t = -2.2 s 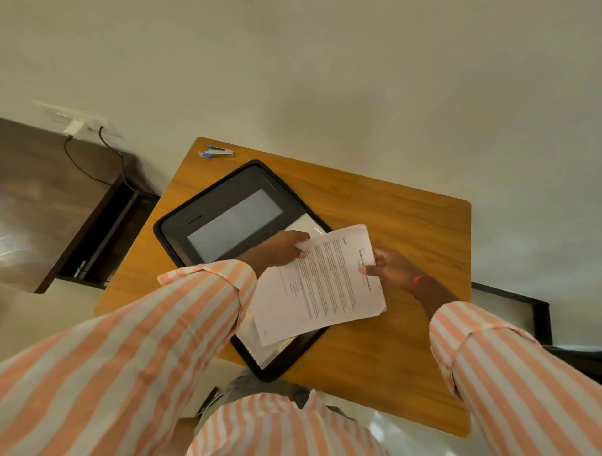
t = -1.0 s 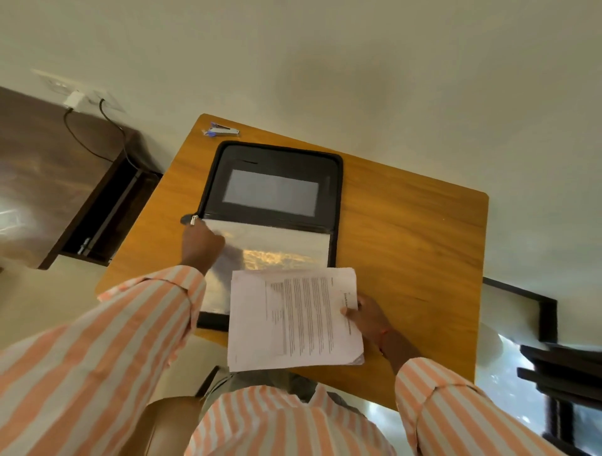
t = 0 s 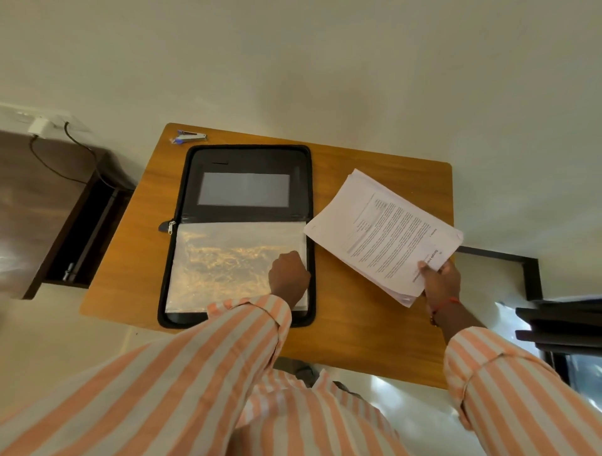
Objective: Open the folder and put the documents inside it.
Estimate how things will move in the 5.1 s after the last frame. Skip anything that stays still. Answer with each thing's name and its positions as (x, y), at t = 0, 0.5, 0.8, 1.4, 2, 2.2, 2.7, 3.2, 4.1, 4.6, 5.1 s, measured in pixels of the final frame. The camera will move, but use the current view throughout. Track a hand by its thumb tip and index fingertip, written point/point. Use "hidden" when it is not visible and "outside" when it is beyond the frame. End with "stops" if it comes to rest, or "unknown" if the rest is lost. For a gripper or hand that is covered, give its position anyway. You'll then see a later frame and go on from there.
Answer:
stack of printed white documents: (384, 237) (382, 233) (377, 241) (361, 269) (355, 277) (355, 273) (346, 270) (341, 279) (344, 275) (342, 272) (339, 268)
left hand: (299, 268)/(296, 263) (292, 241)/(289, 245) (288, 244)/(287, 243) (300, 254)/(294, 250) (299, 234)/(293, 225) (297, 227)/(292, 226) (298, 215)/(295, 222) (300, 223)/(306, 214) (302, 222)/(303, 219) (297, 213)/(293, 224) (297, 252)/(293, 244)
right hand: (421, 265)/(424, 254) (419, 264)/(424, 255) (416, 266)/(420, 258) (405, 280)/(405, 273) (395, 290)/(396, 276) (395, 294)/(395, 277) (393, 300)/(388, 282) (389, 285)/(387, 271) (394, 281)/(387, 269) (398, 275)/(386, 263) (386, 262)/(385, 260)

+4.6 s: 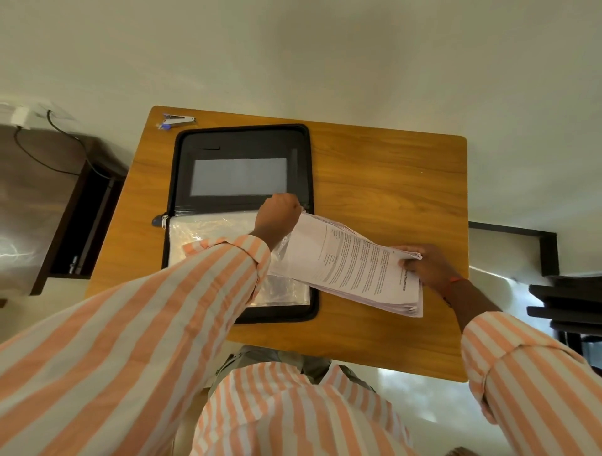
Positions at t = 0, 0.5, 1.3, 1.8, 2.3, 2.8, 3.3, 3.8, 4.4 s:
stack of printed white documents: (346, 263) (342, 258) (323, 252) (295, 255) (266, 255) (253, 254) (245, 255) (233, 257) (229, 257)
left hand: (295, 202)/(292, 213) (297, 244)/(292, 235) (297, 267)/(290, 260) (304, 266)/(301, 263) (304, 264)/(299, 258) (299, 264)/(299, 262) (298, 272)/(297, 264) (298, 273)/(301, 270) (254, 265)/(251, 257)
right hand: (406, 265)/(393, 253) (393, 251)/(392, 249) (376, 259)/(374, 252) (348, 257)/(346, 253) (330, 251)/(326, 251) (320, 250)/(314, 251) (311, 255)/(307, 253) (307, 256)/(297, 249) (295, 253)/(291, 251)

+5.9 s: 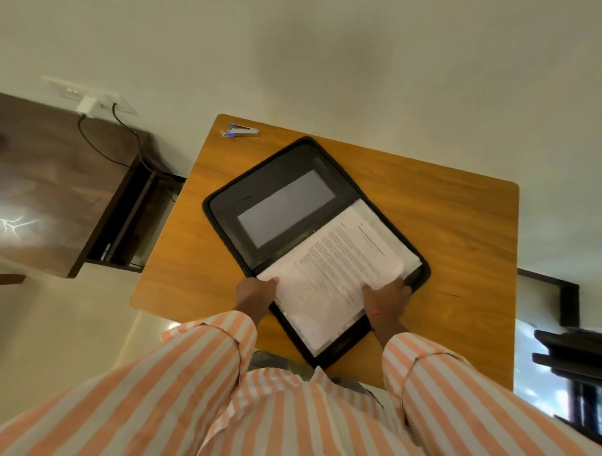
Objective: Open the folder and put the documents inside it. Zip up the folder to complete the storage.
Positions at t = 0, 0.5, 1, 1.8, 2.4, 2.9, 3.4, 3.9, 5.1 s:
black zippered document folder: (312, 242) (315, 241) (317, 227) (373, 226) (371, 222) (370, 222) (374, 228) (376, 230) (366, 230)
stack of printed white documents: (336, 272) (357, 241) (360, 237) hidden hidden hidden hidden hidden hidden
left hand: (278, 277)/(264, 290) (261, 273)/(235, 287) (231, 266)/(214, 272) (371, 293)/(374, 263) (312, 253)/(297, 255) (299, 284)/(303, 255) (304, 286)/(312, 263) (304, 293)/(315, 262) (320, 289)/(315, 251)
right hand: (363, 283)/(395, 280) (387, 274)/(416, 277) (386, 278)/(415, 275) (425, 253)/(401, 260) (394, 282)/(407, 280) (386, 291)/(395, 304) (305, 293)/(311, 293) (312, 296)/(315, 291) (370, 304)/(360, 306)

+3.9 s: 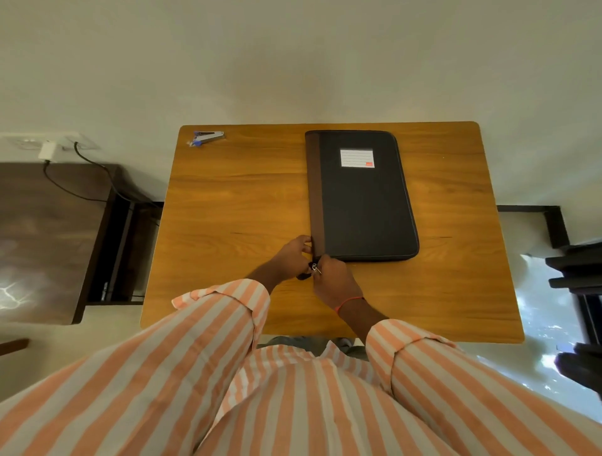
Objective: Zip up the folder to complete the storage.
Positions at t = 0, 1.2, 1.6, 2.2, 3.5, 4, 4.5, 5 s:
black zippered document folder: (359, 195) (351, 197) (346, 192) (323, 189) (281, 207) (276, 203) (266, 205) (268, 206)
left hand: (308, 271)/(311, 241) (322, 263)/(309, 229) (334, 253)/(350, 239) (297, 246)/(292, 227) (310, 207)/(302, 215) (311, 213)/(298, 216) (325, 211)/(311, 221) (322, 221)/(309, 228)
right hand: (316, 271)/(318, 267) (372, 264)/(363, 269) (377, 255)/(372, 259) (366, 241)/(360, 246) (344, 215)/(338, 221) (360, 212)/(354, 215) (352, 220)/(346, 223) (360, 198)/(353, 201)

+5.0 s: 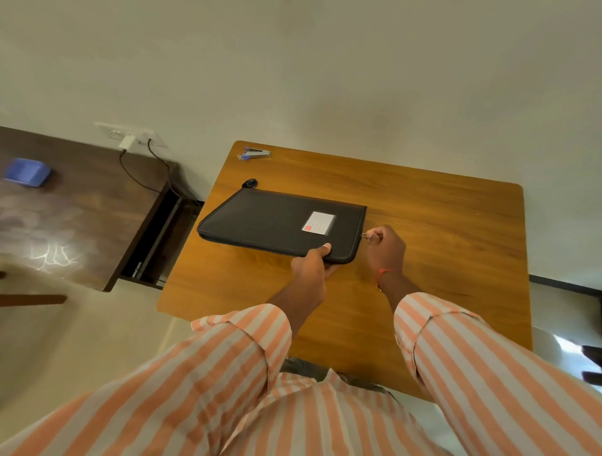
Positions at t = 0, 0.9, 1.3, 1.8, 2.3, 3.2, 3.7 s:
black zippered document folder: (287, 224) (298, 223) (313, 221) (334, 277) (322, 257) (240, 226) (237, 226)
left hand: (332, 249)/(319, 253) (343, 248)/(330, 252) (365, 241)/(373, 254) (311, 215)/(292, 218) (275, 223)/(282, 249) (205, 218)/(206, 217) (203, 217)/(203, 215)
right hand: (376, 235)/(369, 236) (386, 205)/(377, 217) (368, 234)/(379, 239) (409, 239)/(404, 240) (358, 268)/(365, 265) (268, 238)/(277, 233) (265, 239)/(274, 239)

